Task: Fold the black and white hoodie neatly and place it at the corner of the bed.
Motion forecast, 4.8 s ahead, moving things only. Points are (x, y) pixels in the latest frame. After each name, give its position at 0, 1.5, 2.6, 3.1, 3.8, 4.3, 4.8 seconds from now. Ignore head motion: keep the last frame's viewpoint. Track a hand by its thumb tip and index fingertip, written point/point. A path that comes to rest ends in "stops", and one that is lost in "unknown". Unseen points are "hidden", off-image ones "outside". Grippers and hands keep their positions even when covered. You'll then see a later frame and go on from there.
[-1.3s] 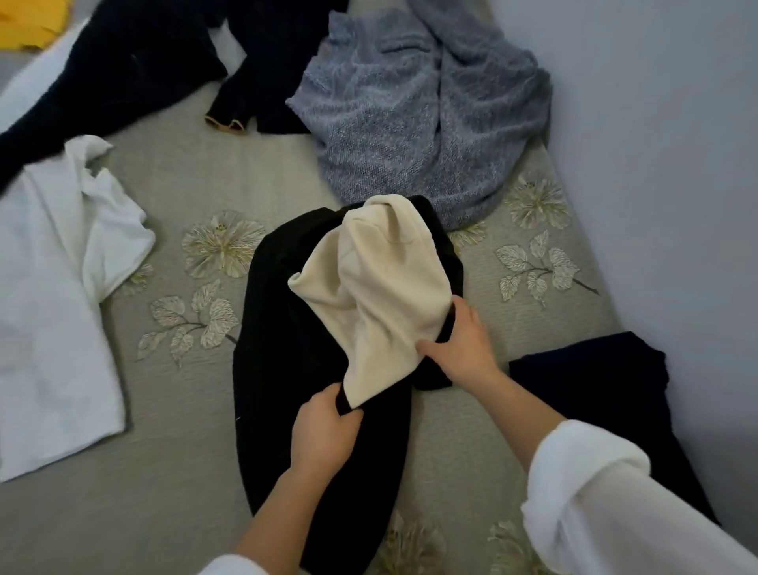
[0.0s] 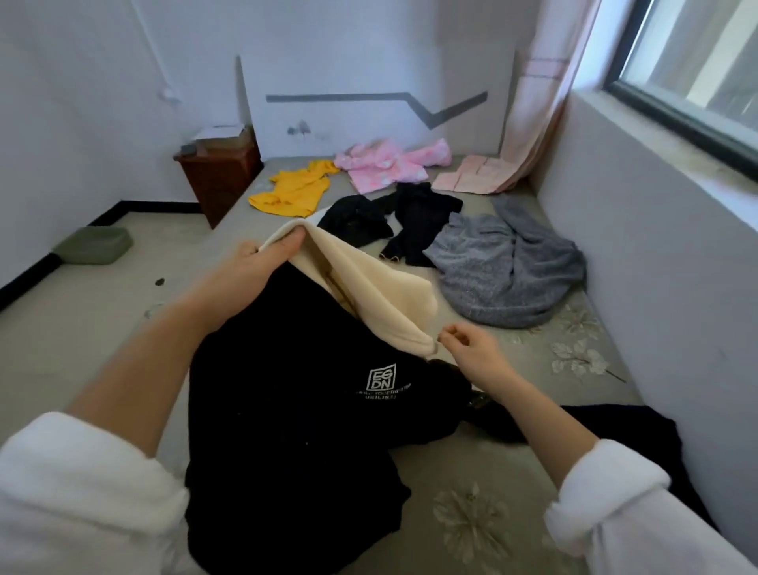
black hoodie with cream hood: (320, 385) (322, 378) (365, 394) (357, 377) (327, 298) (336, 168) (339, 352)
left hand: (317, 228)/(301, 265) (265, 447)/(284, 446) (318, 319)/(331, 322) (278, 293)/(295, 288) (199, 174)/(216, 183) (188, 92)/(199, 99) (237, 371)/(235, 370)
right hand: (440, 336)/(436, 344) (391, 347)/(379, 361) (452, 388)/(431, 369) (441, 367)/(417, 373) (461, 160)/(457, 182) (485, 78)/(514, 85) (428, 372)/(434, 403)

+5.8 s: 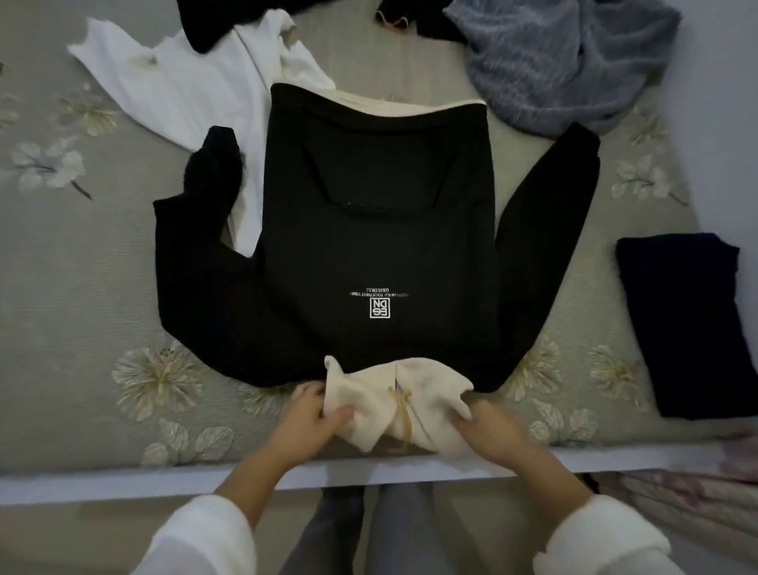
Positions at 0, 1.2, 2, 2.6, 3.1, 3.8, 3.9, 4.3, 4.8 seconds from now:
black hoodie with cream hood: (377, 261) (376, 255) (381, 246) (381, 237) (379, 228) (386, 222) (387, 219) (383, 221) (413, 231)
left hand: (352, 406)/(346, 409) (327, 380)/(327, 382) (357, 245)/(347, 230) (383, 237)/(377, 227) (325, 128)/(315, 126) (351, 136)/(339, 114) (353, 133)/(340, 115) (450, 272)/(451, 246) (466, 290)/(463, 262)
right hand: (451, 409)/(449, 408) (453, 373)/(460, 371) (429, 256)/(432, 251) (417, 243)/(415, 232) (436, 136)/(443, 129) (420, 144)/(438, 121) (430, 148)/(443, 124) (510, 258)/(521, 243) (588, 241)/(588, 237)

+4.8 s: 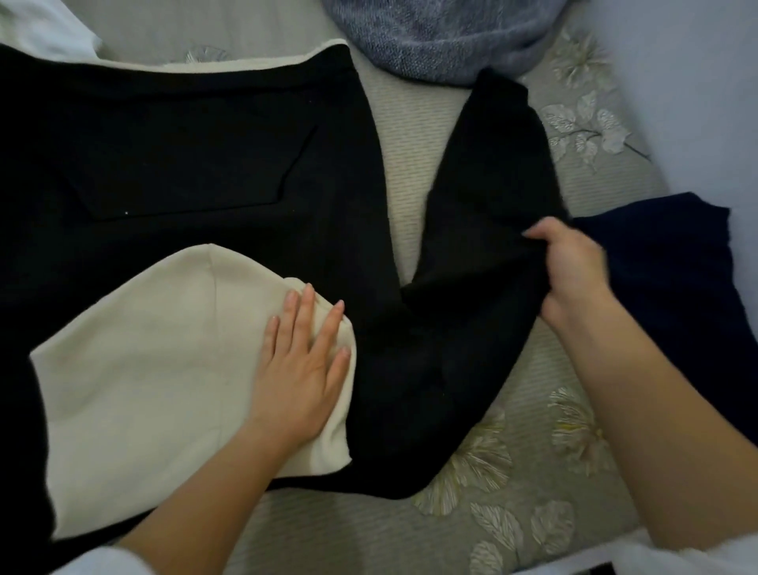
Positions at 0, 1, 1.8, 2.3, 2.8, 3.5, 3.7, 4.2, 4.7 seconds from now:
black hoodie with cream hood: (225, 267) (189, 292) (183, 299) (158, 298) (123, 418) (41, 446) (50, 436) outside (167, 402)
left hand: (342, 346)/(336, 298) (419, 452)/(425, 405) (217, 391)/(193, 336) (99, 514)/(142, 457) outside outside outside outside (112, 550)/(126, 461)
right hand: (521, 238)/(521, 229) (259, 313)/(239, 266) (261, 423)/(267, 349) (289, 450)/(224, 402) outside/(127, 485) outside outside outside (190, 402)/(193, 389)

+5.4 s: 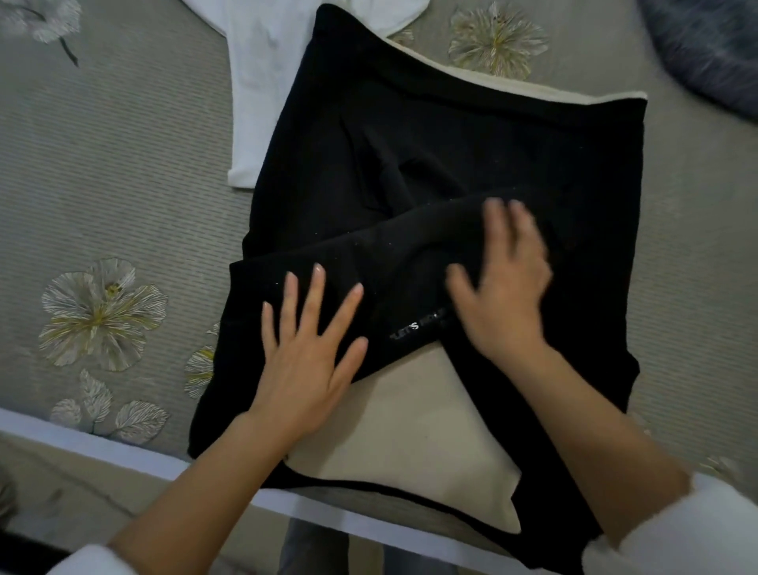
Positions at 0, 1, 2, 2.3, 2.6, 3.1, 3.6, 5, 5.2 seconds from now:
black hoodie with cream hood: (432, 285) (433, 288) (407, 438) (417, 483) (433, 400) (441, 359) (431, 358) (445, 368) (483, 420)
left hand: (361, 339)/(354, 281) (372, 416)/(364, 347) outside outside (328, 340)/(350, 308) (352, 205)/(349, 175) (434, 326)/(427, 280) (288, 324)/(281, 312) (337, 342)/(326, 323)
right hand: (456, 265)/(500, 201) (453, 469)/(470, 409) outside outside (630, 396)/(614, 357) (597, 264)/(602, 254) (497, 347)/(502, 301) (627, 424)/(636, 400) (721, 513)/(726, 476)

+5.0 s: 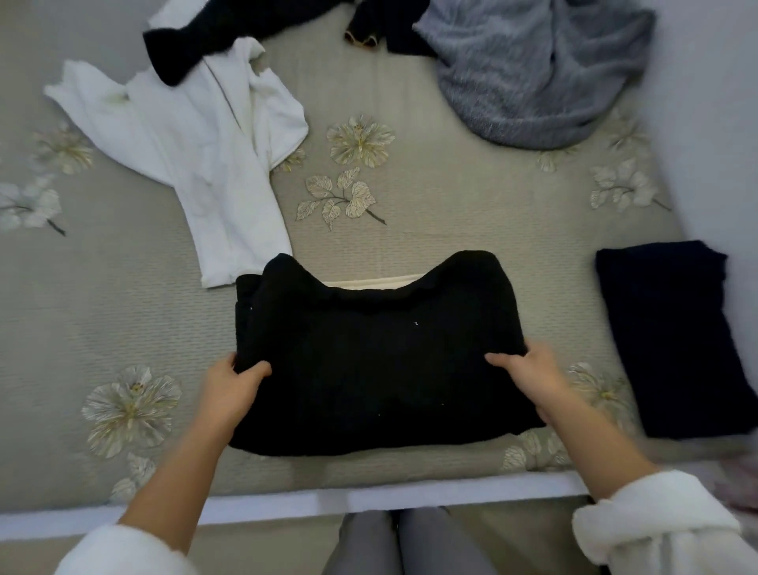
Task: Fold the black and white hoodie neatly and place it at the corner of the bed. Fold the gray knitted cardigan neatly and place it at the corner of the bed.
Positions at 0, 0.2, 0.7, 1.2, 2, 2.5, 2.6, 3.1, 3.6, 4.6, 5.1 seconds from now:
black hoodie with cream hood: (381, 362) (400, 377) (550, 360) (632, 341) (576, 345) (592, 350) (665, 337) stops
gray knitted cardigan: (539, 65) (539, 65) (539, 65) (539, 65) (539, 65) (539, 65) (539, 65) (539, 65) (564, 92) (443, 243) (441, 267)
left hand: (271, 362)/(265, 357) (302, 360)/(293, 353) (543, 270)/(543, 270) (755, 212)/(754, 188) (660, 356)/(647, 299) (625, 300)/(625, 276) (581, 280)/(577, 255) (439, 211)/(423, 194) (458, 220)/(444, 201) (361, 342)/(360, 343) (357, 327)/(358, 318)
right hand: (485, 356)/(492, 342) (525, 383)/(528, 364) outside outside (703, 406)/(757, 408) (691, 360)/(726, 342) (669, 328)/(703, 305) (547, 215)/(549, 185) (536, 144)/(544, 133) (413, 380)/(423, 383) (462, 412)/(474, 396)

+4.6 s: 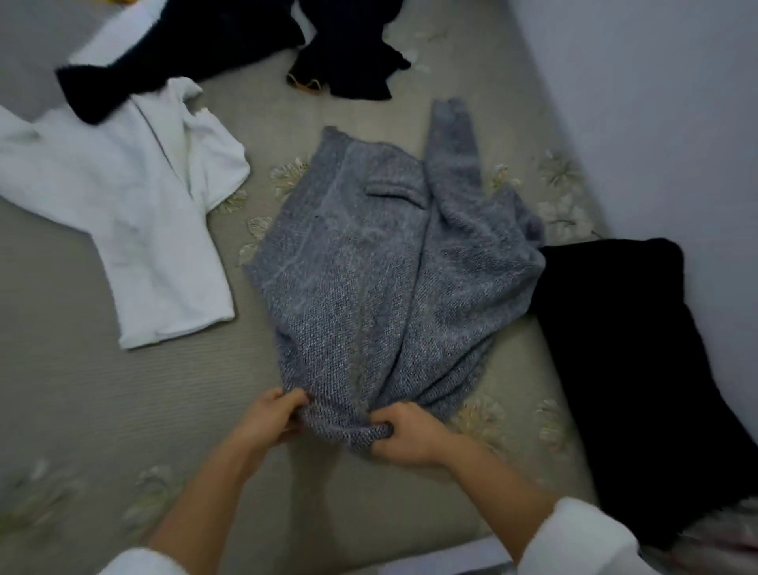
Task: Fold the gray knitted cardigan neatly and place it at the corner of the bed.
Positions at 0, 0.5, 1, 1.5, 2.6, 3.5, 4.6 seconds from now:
gray knitted cardigan: (397, 285) (391, 310) (414, 259) (350, 193) (392, 200) (439, 167) (593, 228)
left hand: (310, 404)/(309, 406) (285, 411)/(285, 402) unknown
right hand: (371, 444)/(383, 448) (425, 496)/(437, 478) (601, 325)/(533, 354) outside outside unknown

